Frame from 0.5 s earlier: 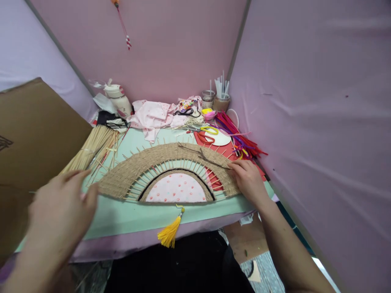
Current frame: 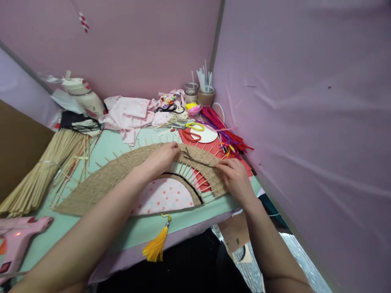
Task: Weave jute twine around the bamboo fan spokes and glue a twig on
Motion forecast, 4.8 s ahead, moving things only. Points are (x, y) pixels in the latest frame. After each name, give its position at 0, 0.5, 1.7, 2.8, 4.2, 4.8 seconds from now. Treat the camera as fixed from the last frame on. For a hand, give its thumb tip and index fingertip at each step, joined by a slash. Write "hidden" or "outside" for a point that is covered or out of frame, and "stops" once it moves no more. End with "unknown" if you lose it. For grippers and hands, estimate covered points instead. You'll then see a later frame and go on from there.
left hand: (176, 154)/(180, 157) (175, 156)/(180, 158) (175, 157)/(181, 157) (159, 152)/(167, 153) (175, 155)/(181, 157) (170, 153)/(177, 153)
right hand: (220, 168)/(213, 166) (217, 168)/(211, 168) (217, 168)/(212, 168) (214, 169)/(206, 166) (199, 168)/(196, 165) (218, 169)/(209, 164)

